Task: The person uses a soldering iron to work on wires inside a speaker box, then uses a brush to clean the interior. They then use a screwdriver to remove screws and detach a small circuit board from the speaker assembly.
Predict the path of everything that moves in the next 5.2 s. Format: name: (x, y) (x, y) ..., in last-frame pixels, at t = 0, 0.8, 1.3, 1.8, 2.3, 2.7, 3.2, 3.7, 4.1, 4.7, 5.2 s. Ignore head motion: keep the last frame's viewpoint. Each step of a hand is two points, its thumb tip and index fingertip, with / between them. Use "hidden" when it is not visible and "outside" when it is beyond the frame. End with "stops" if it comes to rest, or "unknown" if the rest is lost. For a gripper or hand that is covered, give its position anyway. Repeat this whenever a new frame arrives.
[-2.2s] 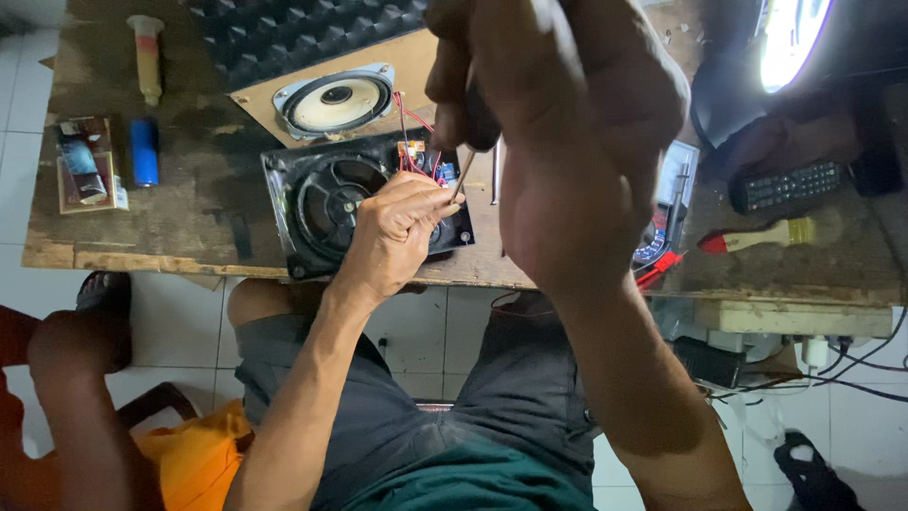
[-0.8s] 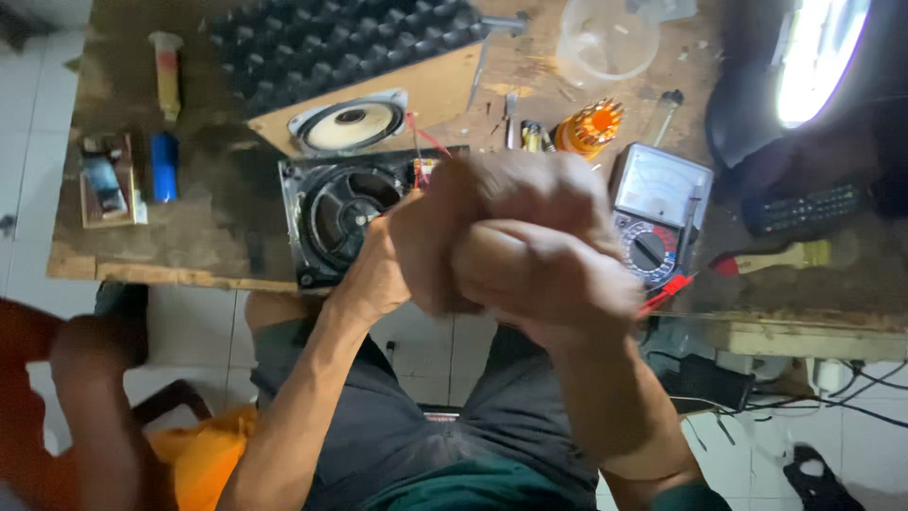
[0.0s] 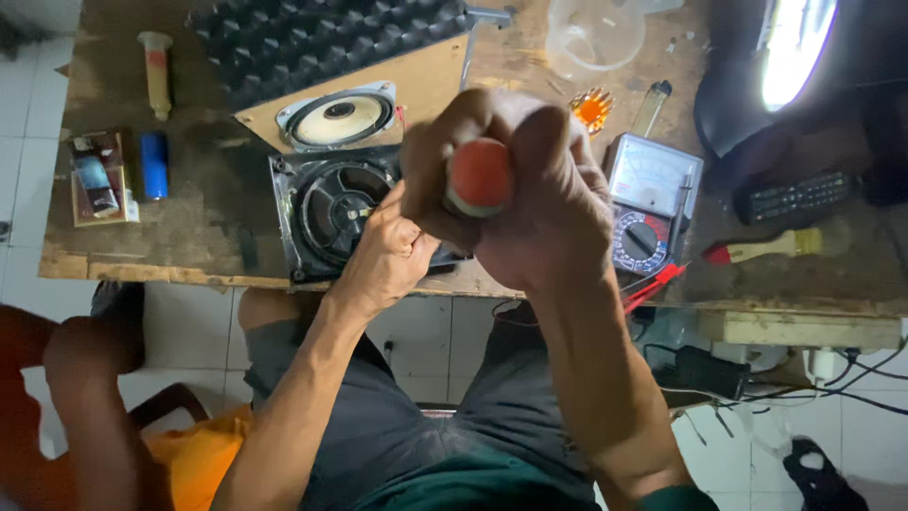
long screwdriver with orange-capped white and grey handle: (478, 179) (439, 158) (480, 126) (442, 184) (495, 153) (516, 133) (529, 165) (529, 179) (485, 155) (723, 295) (658, 122)
left hand: (438, 223)/(429, 242) (456, 223)/(465, 212) (466, 222)/(450, 225) (447, 228)/(437, 246) (458, 218)/(453, 231) (475, 226)/(467, 222) (478, 225)/(444, 236) (483, 232)/(454, 237) (475, 225)/(442, 237) (463, 221)/(452, 223) (463, 222)/(454, 223)
right hand: (549, 126)/(436, 183) (501, 182)/(439, 157) (475, 154)/(440, 103) (430, 217)/(419, 135) (512, 104)/(463, 148) (522, 131)/(458, 147) (621, 120)/(442, 84) (649, 114)/(475, 183) (581, 81)/(430, 166) (670, 291)/(735, 232) (616, 199)/(623, 175)

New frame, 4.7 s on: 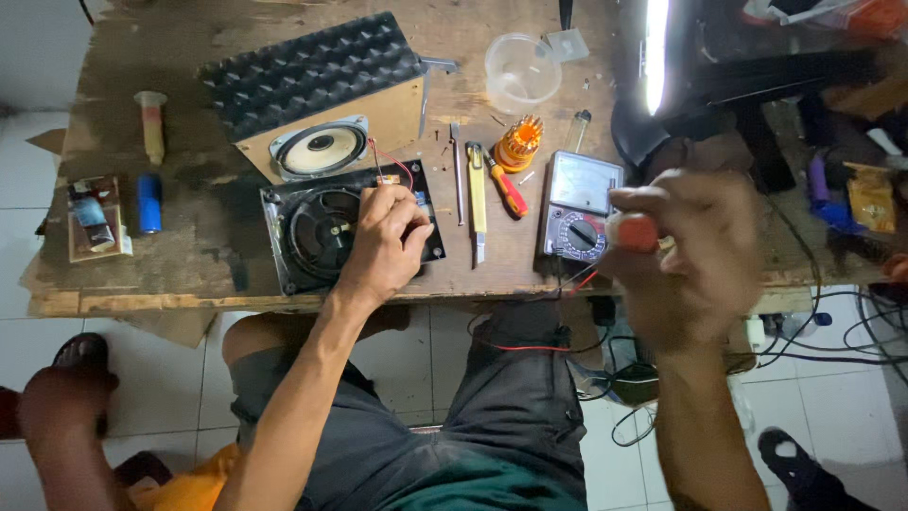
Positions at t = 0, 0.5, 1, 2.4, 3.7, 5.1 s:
long screwdriver with orange-capped white and grey handle: (627, 234) (577, 135) (571, 149) stops
red and yellow screwdriver: (506, 187) (506, 187) (503, 175) (511, 217) (519, 210) (518, 203)
left hand: (431, 231)/(422, 233) (431, 232)/(423, 232) (432, 227)/(426, 219) (521, 136)/(519, 140) (501, 138)/(513, 143) (509, 130)/(524, 128)
right hand: (589, 235)/(626, 187) (556, 200)/(557, 179) (519, 220)/(515, 190) (485, 242)/(485, 221) (491, 240)/(489, 216) (491, 240)/(492, 212)

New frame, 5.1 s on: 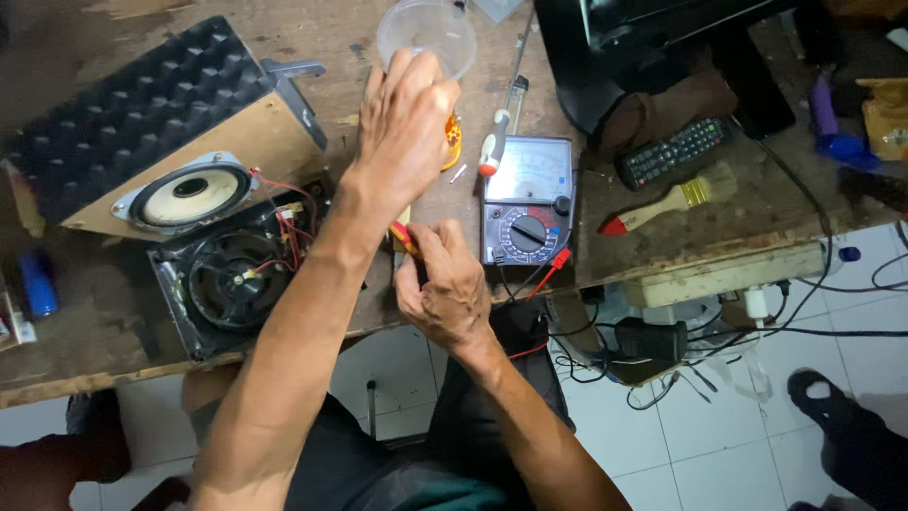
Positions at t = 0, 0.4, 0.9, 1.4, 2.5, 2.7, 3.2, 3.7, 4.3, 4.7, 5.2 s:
red and yellow screwdriver: (406, 237) (405, 238) (413, 222) (403, 227) (381, 236) (379, 238) (378, 241) (379, 247) (387, 251) stops
small metal screwdriver bit: (457, 173) (457, 173) (457, 173) (457, 173) hidden hidden hidden (423, 120) hidden hidden hidden
left hand: (424, 121)/(441, 116) (419, 101)/(446, 102) (352, 181)/(359, 190) (352, 194)/(361, 201) (462, 196)/(466, 191) (463, 200)/(466, 208) (455, 198)/(463, 197) (417, 128)/(403, 148) (416, 137)/(418, 140) (393, 143)/(406, 150) (400, 139)/(420, 137)
right hand: (415, 262)/(409, 231) (416, 262)/(408, 233) (429, 249)/(421, 218) (421, 251)/(410, 220) (418, 277)/(422, 259) (420, 280)/(425, 263) (402, 284)/(411, 264) (395, 269)/(385, 248) stops

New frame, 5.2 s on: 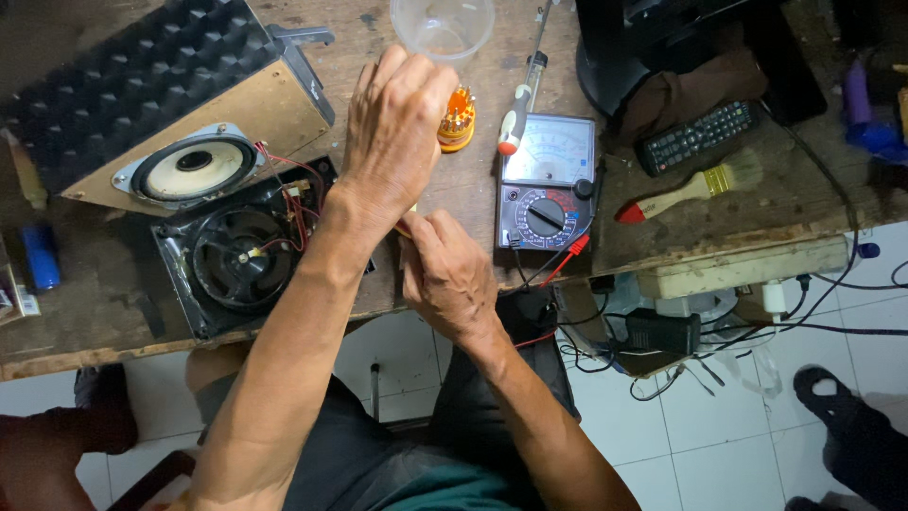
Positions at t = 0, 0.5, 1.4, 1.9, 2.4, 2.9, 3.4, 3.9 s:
left hand: (418, 109)/(440, 107) (427, 98)/(446, 104) (427, 106)/(451, 99) (412, 96)/(421, 74) (427, 94)/(419, 90) (439, 90)/(453, 73) (440, 98)/(469, 93) (449, 109)/(469, 103)

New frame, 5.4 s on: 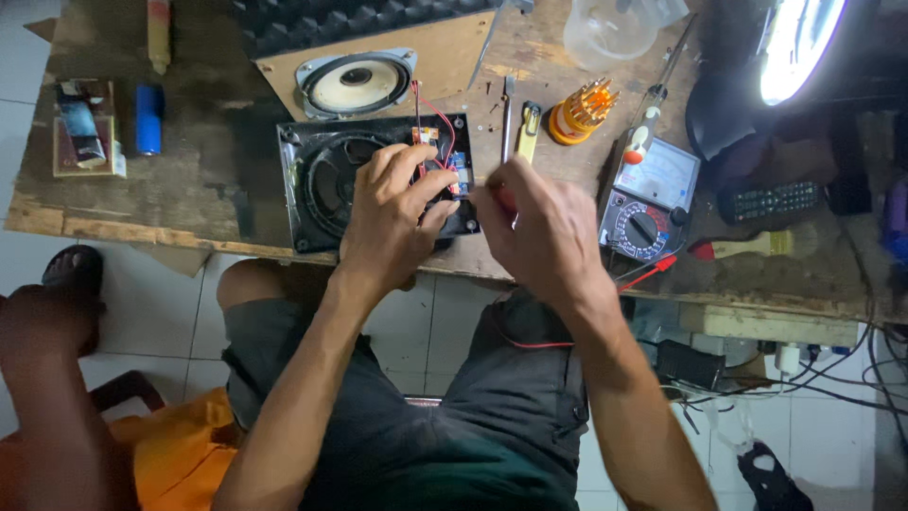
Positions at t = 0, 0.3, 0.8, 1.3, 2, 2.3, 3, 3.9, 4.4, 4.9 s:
red and yellow screwdriver: (505, 199) (455, 164) hidden hidden hidden hidden hidden (481, 174) (513, 181) (563, 214)
left hand: (451, 206)/(453, 186) (451, 213)/(448, 188) (448, 207)/(450, 200) (460, 200)/(452, 204) (454, 211)/(445, 201) (456, 210)/(445, 198) (453, 211)/(454, 201) (462, 210)/(456, 200) (465, 199)/(454, 196) (517, 167)/(530, 152)
right hand: (485, 197)/(492, 192) (448, 185)/(452, 166) (453, 194)/(442, 173) (479, 196)/(471, 194) (475, 189)/(471, 198) (462, 184)/(465, 168) (467, 202)/(467, 183) (469, 207)/(474, 172) (495, 194)/(502, 174) (557, 209)/(564, 206)

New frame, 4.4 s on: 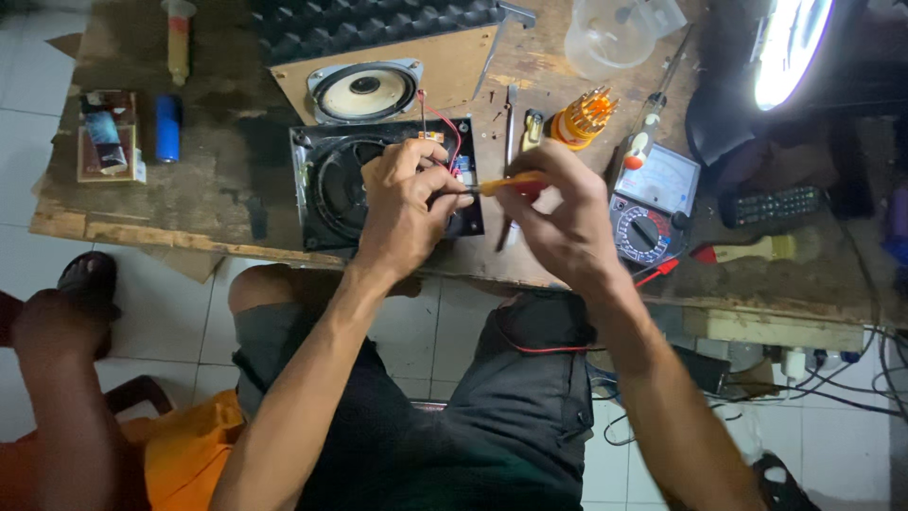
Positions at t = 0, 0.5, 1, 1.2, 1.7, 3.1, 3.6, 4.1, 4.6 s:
red and yellow screwdriver: (516, 185) (565, 218) (565, 208) (549, 182) (519, 175) (486, 131) hidden hidden hidden
left hand: (470, 203)/(459, 201) (520, 172)/(532, 158) (473, 194)/(458, 161) (471, 187)/(461, 154) (448, 176)/(455, 154) (445, 177)/(455, 164) (445, 167)/(448, 161) (444, 165)/(448, 159) (452, 164)/(444, 180)
right hand: (499, 198)/(505, 178) (559, 213)/(566, 210) (562, 200)/(563, 197) (535, 182)/(546, 167) (505, 178)/(513, 169) (476, 136)/(493, 139) (452, 125)/(481, 141) (471, 147)/(464, 138) (496, 143)/(490, 162)

